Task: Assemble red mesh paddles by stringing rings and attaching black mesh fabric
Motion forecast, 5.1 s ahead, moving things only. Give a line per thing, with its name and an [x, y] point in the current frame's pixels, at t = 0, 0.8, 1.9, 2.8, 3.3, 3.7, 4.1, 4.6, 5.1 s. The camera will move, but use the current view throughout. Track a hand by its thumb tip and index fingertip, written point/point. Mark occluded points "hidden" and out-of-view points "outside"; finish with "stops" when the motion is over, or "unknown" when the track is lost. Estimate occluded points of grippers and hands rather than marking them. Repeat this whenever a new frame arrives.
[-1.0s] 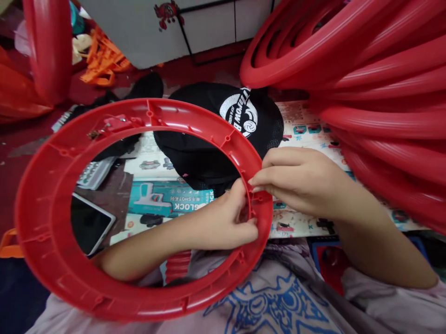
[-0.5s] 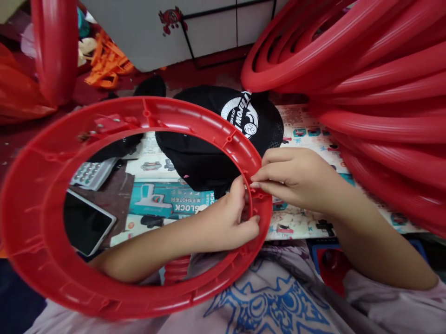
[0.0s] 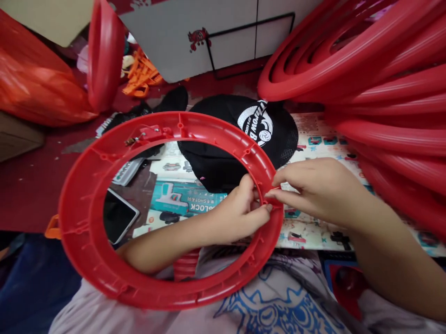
red plastic ring: [171, 211] [164, 206] [181, 215] [183, 213] [184, 217] [193, 221] [175, 202] [168, 203] [175, 210]
left hand: [272, 208]/[269, 190] [271, 228]/[276, 196] [271, 230]/[283, 191] [278, 248]/[285, 214] [282, 241]/[286, 200] [286, 216]/[282, 196] [270, 217]/[274, 193] [263, 212]/[267, 189] [272, 228]/[277, 194]
right hand: [273, 190]/[275, 190] [276, 189]/[270, 193] [277, 195]/[270, 201] [277, 195]/[304, 203] [273, 195]/[294, 200] [275, 196]/[283, 199] [278, 203]/[296, 208] [275, 195]/[280, 201] [273, 184]/[272, 191]

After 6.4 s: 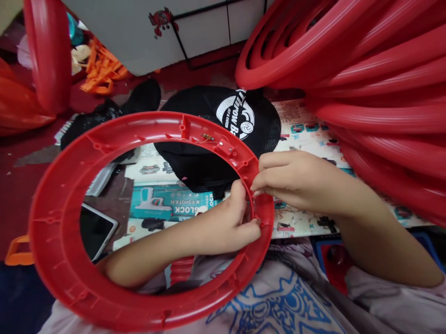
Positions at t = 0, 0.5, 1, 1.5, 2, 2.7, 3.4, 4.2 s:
red plastic ring: [151, 221] [153, 222] [151, 218] [159, 225] [154, 222] [160, 222] [161, 226] [122, 227]
left hand: [260, 221]/[254, 202] [271, 206]/[264, 186] [255, 216]/[252, 188] [263, 197]/[259, 181] [256, 215]/[257, 191] [272, 213]/[262, 174] [266, 204]/[255, 179] [253, 189]/[239, 162]
right hand: [260, 181]/[257, 196] [258, 184]/[260, 189] [256, 181]/[254, 184] [253, 185]/[251, 187] [254, 180]/[250, 183] [257, 173]/[258, 177] [253, 188]/[255, 193] [256, 186]/[237, 179]

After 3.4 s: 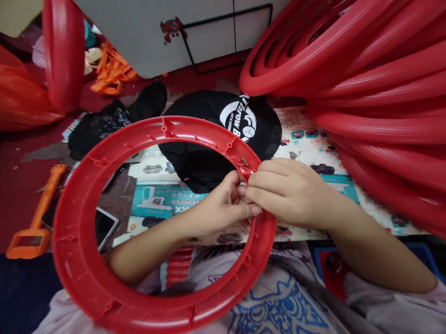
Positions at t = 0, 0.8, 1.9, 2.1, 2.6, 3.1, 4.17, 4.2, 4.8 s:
red plastic ring: [164, 225] [131, 225] hidden [115, 329] [181, 186] [201, 179] stops
black mesh disc with white logo: [222, 138] [222, 138] [218, 131] [272, 120] [295, 150] [323, 151] [219, 315] [213, 310] hidden
left hand: [265, 208]/[255, 183] [252, 193]/[239, 166] [196, 182]/[183, 165] [259, 170]/[245, 159] [236, 138]/[235, 136] [146, 13]/[143, 23] unknown
right hand: [252, 192]/[255, 196] [255, 190]/[238, 183] [260, 142]/[256, 125] [343, 81]/[334, 67] [318, 131]/[311, 124] [381, 110]/[374, 98] [244, 275]/[247, 231] [242, 270]/[249, 242] unknown

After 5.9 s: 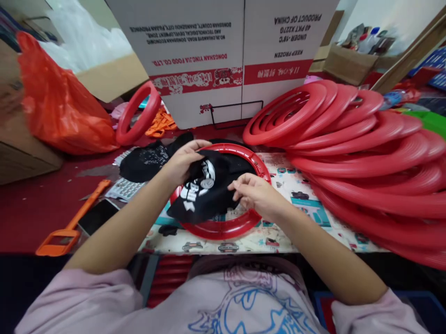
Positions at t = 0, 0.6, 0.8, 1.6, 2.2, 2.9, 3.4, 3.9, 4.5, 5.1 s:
red plastic ring: [221, 192] [229, 199] [238, 207] [230, 193] [234, 207] [233, 208] [233, 208] [234, 208] [230, 217] [225, 221]
black mesh disc with white logo: [209, 187] [218, 194] [224, 200] [227, 237] [233, 194] [233, 195] [234, 193] [235, 196] [232, 195] [229, 197]
left hand: [210, 156]/[210, 146] [203, 164]/[205, 169] [218, 180]/[219, 184] [232, 182]/[218, 188] [216, 159]/[214, 165] [214, 160]/[212, 167] [215, 162]/[220, 160] [218, 167]/[225, 158] [208, 177]/[213, 163] [217, 171]/[219, 174]
right hand: [230, 180]/[237, 185] [270, 199]/[267, 181] [269, 205]/[274, 179] [237, 172]/[237, 181] [229, 162]/[218, 161] [229, 164]/[220, 162] [234, 160]/[229, 161] [235, 159]/[230, 160] [233, 167]/[226, 169] [229, 172]/[223, 174]

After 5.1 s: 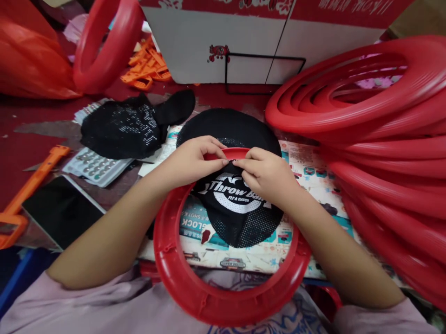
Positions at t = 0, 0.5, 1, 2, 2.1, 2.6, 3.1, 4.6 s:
left hand: [227, 162]/[227, 165] [227, 157]/[223, 161] [227, 158]/[224, 162] [233, 160]/[234, 165] [233, 160]/[234, 164] [231, 163]/[230, 168] [226, 153]/[229, 153] [227, 167]/[230, 161]
right hand: [243, 166]/[233, 165] [240, 168]/[231, 166] [241, 168]/[234, 166] [249, 171]/[239, 167] [249, 171]/[240, 166] [246, 178]/[241, 173] [255, 183]/[244, 178] [254, 184]/[249, 185]

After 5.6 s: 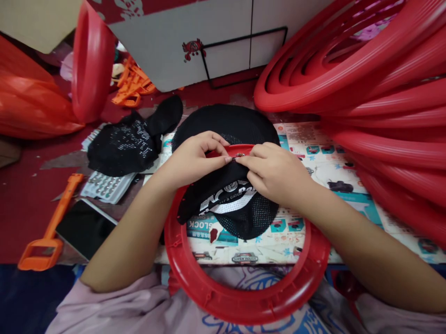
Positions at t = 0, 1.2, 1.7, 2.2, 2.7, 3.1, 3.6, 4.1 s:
black mesh disc with white logo: [231, 197] [231, 197] [231, 198] [227, 198] stops
left hand: [230, 159]/[228, 163] [228, 166]/[243, 161] [230, 167]/[242, 159] [222, 163]/[231, 159] [216, 172]/[217, 151] [224, 164]/[237, 165] [224, 165]/[239, 163] [225, 164]/[237, 161]
right hand: [248, 168]/[238, 163] [260, 162]/[252, 161] [256, 162]/[250, 162] [254, 177]/[251, 180] [252, 171]/[244, 170] [251, 164]/[246, 166] [251, 163]/[245, 165] [252, 162]/[248, 163]

